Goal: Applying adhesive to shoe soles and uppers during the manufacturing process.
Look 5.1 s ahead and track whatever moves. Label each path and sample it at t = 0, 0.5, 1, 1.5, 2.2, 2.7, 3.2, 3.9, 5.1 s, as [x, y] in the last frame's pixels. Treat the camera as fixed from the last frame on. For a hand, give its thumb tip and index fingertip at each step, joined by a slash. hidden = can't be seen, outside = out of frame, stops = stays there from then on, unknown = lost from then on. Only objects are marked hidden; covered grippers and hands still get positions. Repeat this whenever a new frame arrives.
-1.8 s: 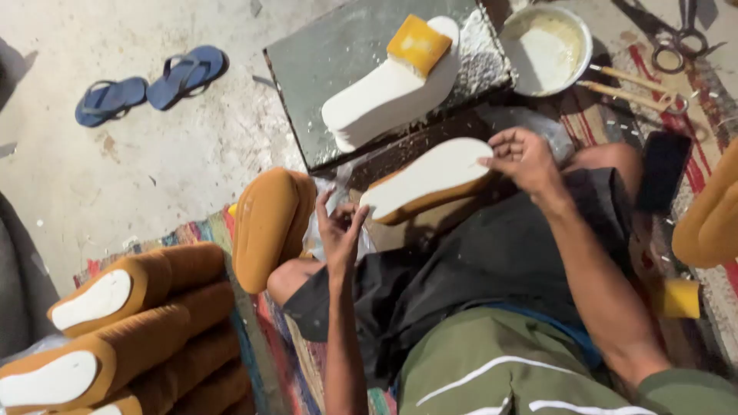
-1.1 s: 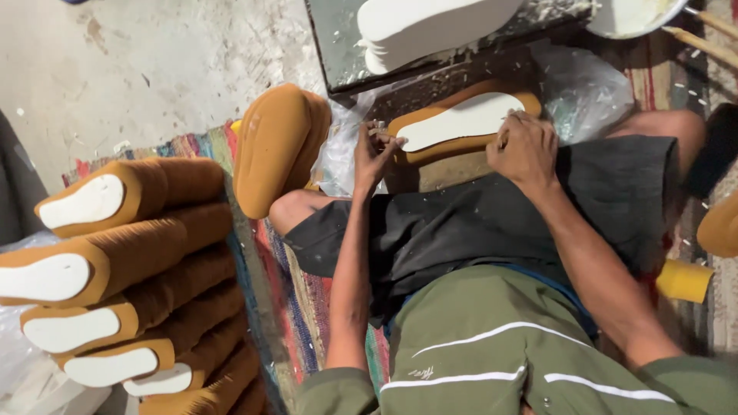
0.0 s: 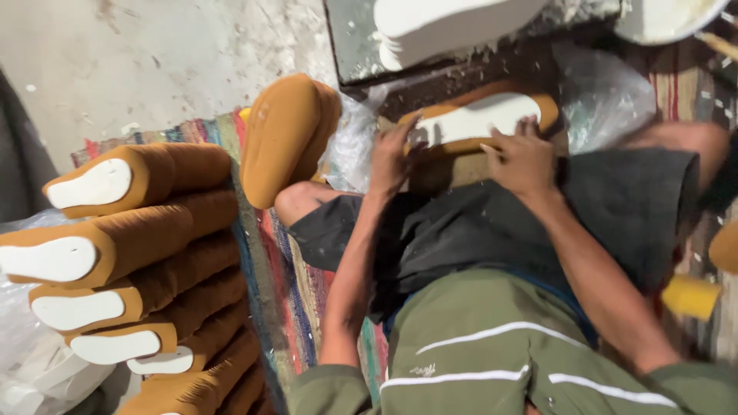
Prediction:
tan fabric shoe upper: [278, 138] [255, 145] [471, 195] [478, 117] [475, 131] stops
left hand: [423, 146]/[418, 117] [257, 129]/[258, 123] [393, 243]/[415, 201] [392, 147]/[392, 137] [370, 124]/[358, 133] [421, 57]/[409, 12] [405, 77]/outside [408, 62]/[416, 54] [395, 70]/[410, 31]
right hand: [491, 144]/[499, 123] [614, 131]/[595, 136] [510, 186]/[510, 170] [529, 113]/[532, 104] [548, 86]/[577, 82] outside [648, 7]/outside outside [481, 47]/[475, 11]

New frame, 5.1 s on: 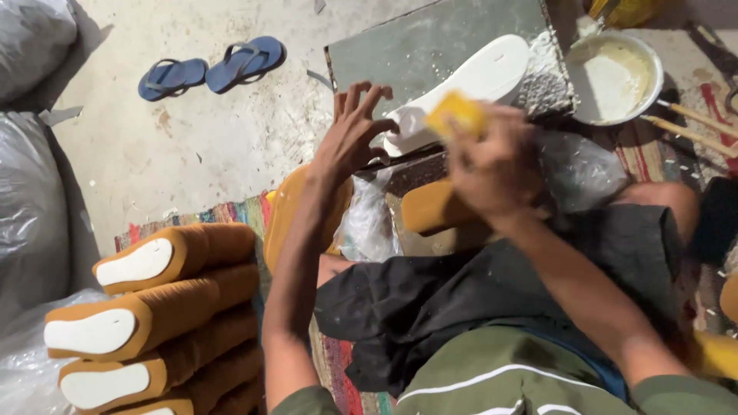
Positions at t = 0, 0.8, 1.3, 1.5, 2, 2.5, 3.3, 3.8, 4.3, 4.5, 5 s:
white insole: [464, 88] [392, 183] [452, 210] [453, 198] [452, 199] [457, 194] [451, 192] [451, 192] [451, 192] [451, 192] hidden
tan fabric shoe upper: [291, 217] [291, 217] [291, 217] [291, 217] [291, 217] [291, 217] [291, 217] [284, 221] [436, 260] [472, 210] [465, 194]
yellow glue sponge: [457, 116] [468, 111] [461, 92] stops
left hand: [384, 165]/[393, 136] [306, 254]/[299, 239] [384, 245]/[357, 223] [386, 225]/[362, 207] [400, 216]/[383, 202] [407, 215]/[389, 198] [363, 218]/[357, 208] [278, 206]/[273, 204] [426, 273]/[425, 254] [412, 258]/[415, 234] [401, 208]/[394, 194]
right hand: [447, 146]/[437, 124] [466, 166]/[466, 125] [509, 202]/[519, 192] [511, 185]/[518, 170] [502, 188]/[507, 185] [469, 209]/[470, 188] [480, 204]/[482, 198] [664, 206]/[620, 215] [482, 266]/[479, 246] [522, 193]/[531, 184] [509, 179]/[518, 168]

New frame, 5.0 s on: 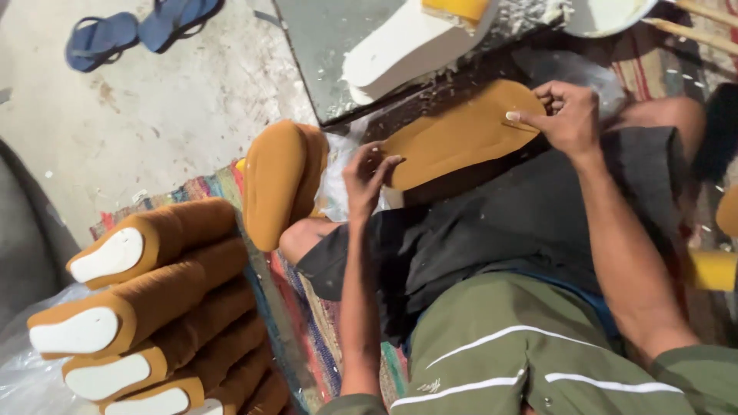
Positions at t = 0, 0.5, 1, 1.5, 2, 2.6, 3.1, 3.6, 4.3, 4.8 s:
white insole: [404, 38] [404, 38] [404, 38] [404, 38] [404, 38] [404, 38] [404, 38] [404, 38] [393, 160] [458, 144]
tan fabric shoe upper: [464, 135] [456, 154] stops
yellow glue sponge: [457, 8] [457, 8] outside outside outside outside [414, 102] [557, 10] [478, 7] [478, 7]
left hand: [392, 154]/[383, 140] [358, 126]/[340, 114] [352, 103]/[358, 92] [356, 113]/[358, 96] [350, 110]/[364, 89] [386, 40]/[395, 39] outside [372, 99]/[370, 88] [318, 216]/[313, 203] [386, 179]/[359, 157]
right hand: [515, 109]/[526, 95] [539, 69]/[557, 68] outside [618, 3]/outside outside outside [420, 122]/[405, 106] [548, 39]/[554, 13] [478, 118]/[469, 92] [523, 126]/[534, 103]

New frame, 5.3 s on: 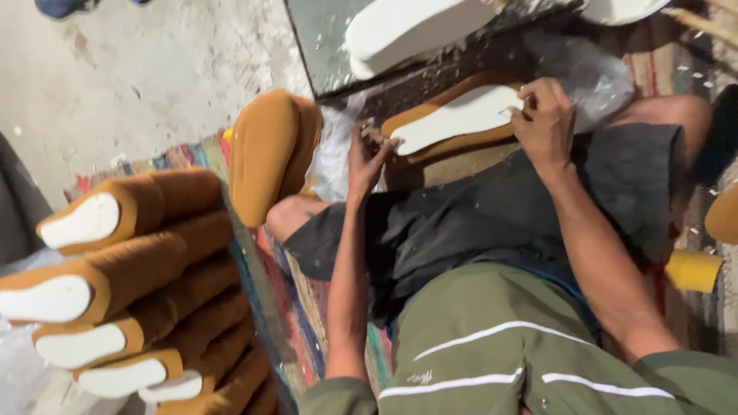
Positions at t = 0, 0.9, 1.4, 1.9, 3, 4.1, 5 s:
white insole: [458, 118] [465, 111] [468, 90] stops
left hand: [391, 141]/[373, 123] [410, 144]/[423, 107] [330, 210]/[307, 202] [335, 222]/[315, 216] [295, 266]/[266, 263] [388, 191]/[376, 177] [383, 181]/[373, 161]
right hand: [509, 110]/[521, 97] [463, 140]/[464, 110] [495, 146]/[499, 141] [475, 190]/[484, 177] [535, 183]/[550, 185] [477, 161]/[482, 153] [465, 149]/[472, 141]

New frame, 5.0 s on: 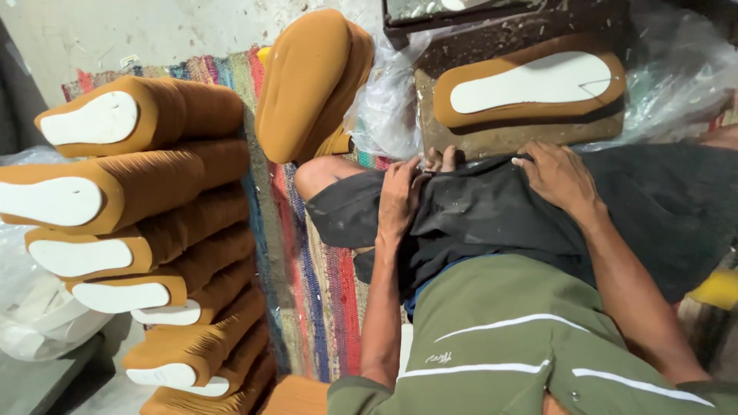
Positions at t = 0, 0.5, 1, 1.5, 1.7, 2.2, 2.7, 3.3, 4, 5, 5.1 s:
left hand: [424, 177]/[419, 155] [404, 159]/[398, 142] [465, 233]/[460, 203] [438, 234]/[435, 221] [397, 196]/[391, 180] [451, 174]/[444, 159] [453, 184]/[453, 167] [434, 183]/[437, 163] [458, 238]/[461, 219] [340, 262]/[337, 250] [372, 272]/[357, 256]
right hand: [518, 161]/[526, 153] [517, 147]/[526, 140] [499, 185]/[504, 164] [504, 157]/[504, 141] [491, 166]/[493, 152] [495, 153]/[494, 148] [516, 154]/[511, 148] [502, 162]/[488, 150] [506, 158]/[492, 146] [517, 240]/[506, 232] [523, 246]/[505, 235]

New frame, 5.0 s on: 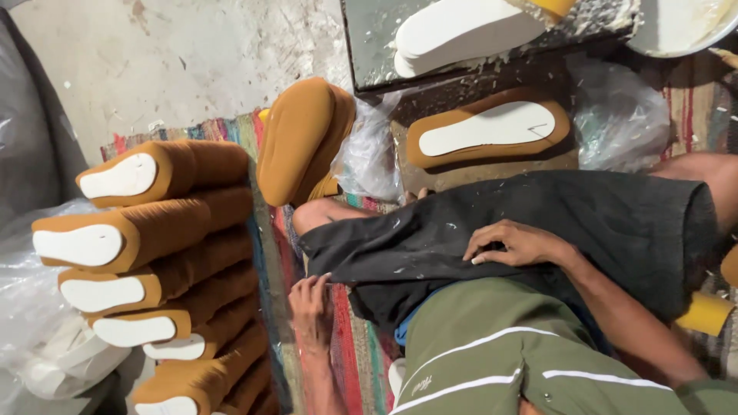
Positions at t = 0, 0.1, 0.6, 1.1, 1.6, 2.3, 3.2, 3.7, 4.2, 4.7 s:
left hand: [322, 289]/[318, 277] [353, 298]/[339, 282] [408, 221]/[401, 204] [389, 212]/[386, 203] [400, 207]/[397, 196] [414, 205]/[421, 188] [422, 192]/[421, 179] [388, 184]/[386, 176] [325, 196]/[314, 193] [334, 201]/[322, 198]
right hand: [477, 263]/[468, 257] [482, 268]/[467, 259] [484, 211]/[484, 192] [489, 214]/[474, 196] [630, 207]/[668, 182] [657, 219]/outside [581, 191]/[589, 188] [546, 194]/[550, 177] [547, 192]/[550, 182] [599, 200]/[611, 196]

